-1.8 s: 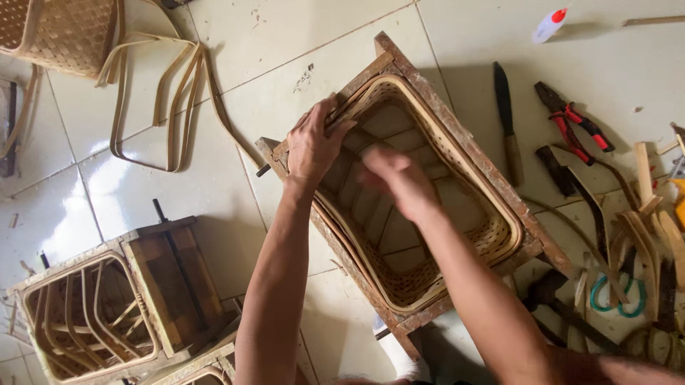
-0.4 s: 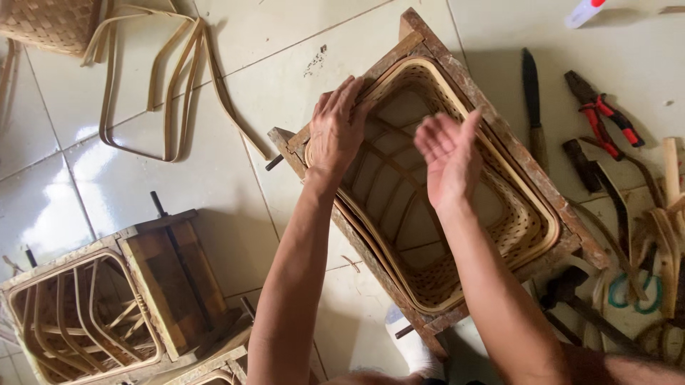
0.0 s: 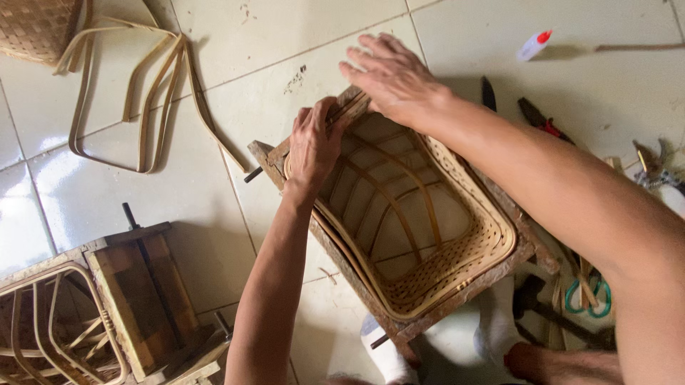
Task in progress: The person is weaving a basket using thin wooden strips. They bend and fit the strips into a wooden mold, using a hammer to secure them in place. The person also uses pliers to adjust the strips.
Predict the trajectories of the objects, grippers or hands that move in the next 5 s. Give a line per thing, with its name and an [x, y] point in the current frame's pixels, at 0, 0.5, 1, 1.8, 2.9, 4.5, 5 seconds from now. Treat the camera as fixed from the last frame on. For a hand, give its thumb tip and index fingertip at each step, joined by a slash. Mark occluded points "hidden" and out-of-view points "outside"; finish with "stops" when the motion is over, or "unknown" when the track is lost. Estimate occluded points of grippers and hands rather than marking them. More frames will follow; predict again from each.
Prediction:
wooden mold with woven basket: [401, 203] [392, 198] [367, 183] [369, 192] [377, 195] [341, 181] [371, 185]
thin bent bamboo strip: hidden hidden [555, 205] [525, 202] [442, 158] [593, 213] hidden
thin arched bamboo strip: hidden hidden hidden hidden hidden [681, 255] [640, 255]
left hand: [346, 121]/[334, 97] [337, 121]/[339, 103] [323, 112]/[325, 98] [317, 115]/[319, 100] [325, 125]/[322, 106] [297, 116]/[298, 106] [328, 116]/[328, 100]
right hand: [372, 93]/[345, 62] [504, 85]/[505, 29] [599, 228]/[614, 207] [550, 231]/[534, 212] [393, 92]/[382, 78] [656, 275]/[654, 276] [644, 223]/[654, 222]

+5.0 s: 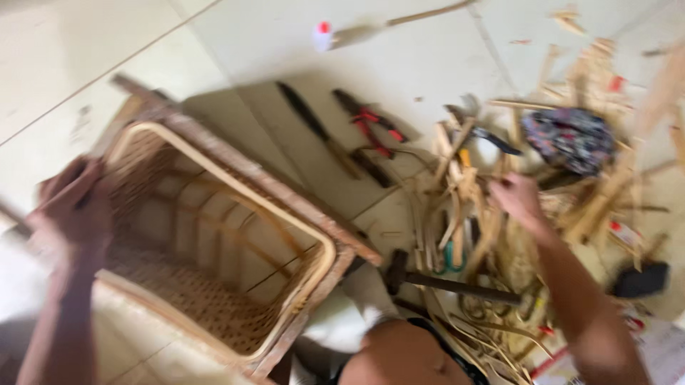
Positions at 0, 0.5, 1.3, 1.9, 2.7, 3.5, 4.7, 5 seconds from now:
wooden mold with woven basket: [198, 235] [201, 249] [187, 243] [191, 244] [218, 232] [214, 267] [224, 292] [215, 295]
ball-peen hammer: [447, 286] [447, 286] [447, 286] [447, 286] [447, 286] [447, 286] [152, 254] [153, 253]
thin arched bamboo strip: [487, 214] [421, 208] [236, 191] [231, 203] [164, 217] stops
left hand: [107, 181]/[99, 165] [97, 192]/[81, 174] [95, 188]/[81, 174] [96, 190]/[81, 163] [122, 198]/[86, 197] [116, 309]/[111, 347] [124, 330]/[103, 345] [127, 332]/[102, 345]

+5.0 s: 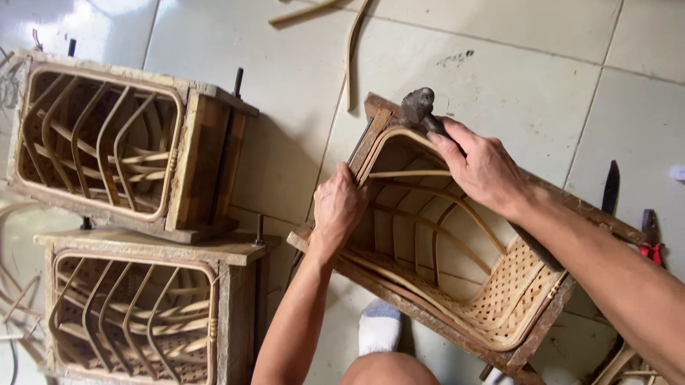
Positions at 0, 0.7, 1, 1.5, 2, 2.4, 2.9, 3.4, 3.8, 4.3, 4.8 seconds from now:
wooden mold with woven basket: [452, 237] [466, 212] [472, 214] [474, 212] [465, 212] [457, 206] [454, 200] [478, 197] [473, 201] [454, 199] [455, 201]
ball-peen hammer: [478, 175] [440, 225] [434, 256] [410, 255] [435, 189] [630, 224] [676, 286] [597, 305] [591, 311] [581, 318] [581, 318]
thin arched bamboo strip: [441, 173] [441, 173] [441, 173] [441, 173] [441, 173] [441, 173] [441, 173] [441, 173] [441, 173] [482, 145] [469, 144]
left hand: [367, 187]/[347, 176] [358, 188]/[339, 185] [364, 197]/[337, 193] [361, 195]/[337, 188] [351, 201]/[336, 190] [380, 179]/[343, 140] [510, 156]/[491, 104] [468, 140]/[481, 96] [448, 138]/[469, 94] [456, 141]/[447, 108] [442, 142]/[445, 105]
right hand: [441, 137]/[437, 138] [423, 183]/[405, 184] [448, 211]/[417, 220] [403, 198]/[387, 208] [405, 165]/[415, 173] [594, 182]/[583, 178] [659, 265]/[651, 255] [582, 299]/[597, 288] [591, 234]/[598, 224] [503, 157]/[501, 152] [490, 130]/[469, 142]

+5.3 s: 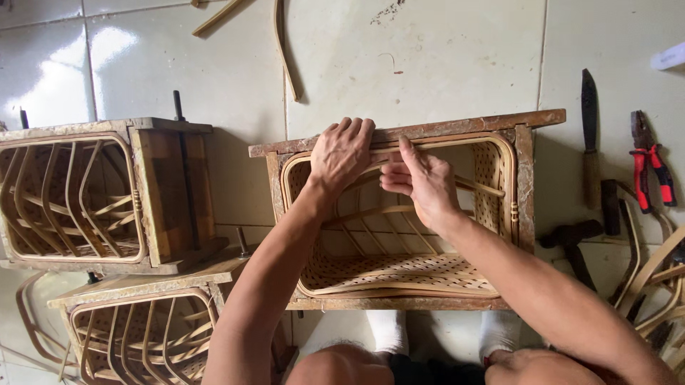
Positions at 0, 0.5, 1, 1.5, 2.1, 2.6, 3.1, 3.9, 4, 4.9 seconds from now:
wooden mold with woven basket: [398, 216] [400, 218] [367, 218] [369, 217] [377, 227] [379, 225] [379, 225] [379, 220] [372, 220] [357, 219]
black-bladed knife with wooden handle: [591, 139] [591, 139] [591, 139] [591, 139] [588, 133] [521, 147] [464, 74] [675, 173] [626, 211] [562, 152]
thin arched bamboo strip: [394, 159] [378, 174] stops
left hand: [377, 150]/[364, 129] [395, 150]/[361, 125] [391, 156]/[358, 133] [392, 158]/[364, 135] [394, 161]/[359, 133] [393, 162]/[362, 132] [399, 166]/[361, 136] [419, 163]/[381, 129] [432, 155]/[411, 117] [448, 155]/[429, 121]
right hand: [406, 147]/[398, 159] [406, 151]/[408, 124] [571, 173]/[584, 137] [610, 206]/[613, 197] [584, 140]/[592, 131] [475, 145]/[459, 138] [426, 117]/[433, 116] [654, 181]/[660, 165] [614, 208]/[615, 198] [591, 251]/[606, 236]

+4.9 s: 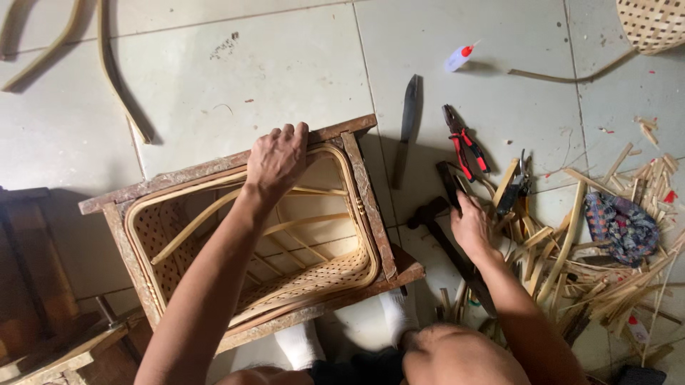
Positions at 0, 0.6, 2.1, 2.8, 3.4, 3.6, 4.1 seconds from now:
wooden mold with woven basket: [255, 237] [254, 234] [277, 228] [276, 232] [274, 232] [276, 233] [282, 230]
red and black pliers: [462, 140] [462, 143] [475, 146] [349, 196] [348, 190] [349, 191] [491, 217]
left hand: [321, 157]/[297, 131] [319, 153]/[301, 129] [310, 143]/[301, 100] [314, 135]/[310, 106] [314, 135]/[309, 112] [316, 135]/[310, 112] [329, 151]/[298, 123]
right hand: [454, 206]/[460, 191] [467, 173]/[479, 157] [474, 161]/[486, 150] [343, 217]/[328, 206] [343, 209]/[329, 201] [343, 210]/[327, 203] [480, 250]/[468, 243]

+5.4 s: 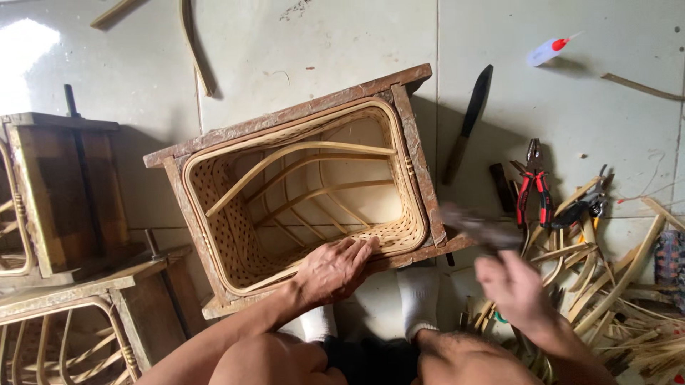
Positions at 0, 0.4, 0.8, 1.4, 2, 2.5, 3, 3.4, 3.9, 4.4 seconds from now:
wooden mold with woven basket: [305, 195] [309, 189] [307, 184] [310, 191] [287, 186] [293, 174] [290, 179] [299, 173] [302, 186] [293, 181]
ball-peen hammer: [516, 283] [497, 264] [527, 287] [479, 273] [470, 302] [470, 302] [470, 302] [470, 302] [470, 302] hidden
curved bamboo strip: hidden hidden hidden hidden hidden [531, 282] [538, 276] [585, 279] [292, 152] [273, 163]
left hand: [354, 266]/[371, 234] [350, 260]/[371, 230] [323, 264]/[333, 235] [292, 253]/[300, 224] [247, 223]/[221, 202] [231, 207]/[213, 188] [220, 210]/[205, 194] [220, 211]/[207, 202] [202, 222]/[173, 205] [195, 222]/[165, 207]
right hand: [493, 256]/[484, 244] [470, 242]/[465, 233] [504, 280]/[503, 282] [470, 275]/[481, 264] [571, 299]/[584, 293] [522, 293]/[538, 280] [534, 270]/[541, 264] [620, 271]/[661, 247] [203, 149]/[179, 134] [192, 184]/[174, 175]

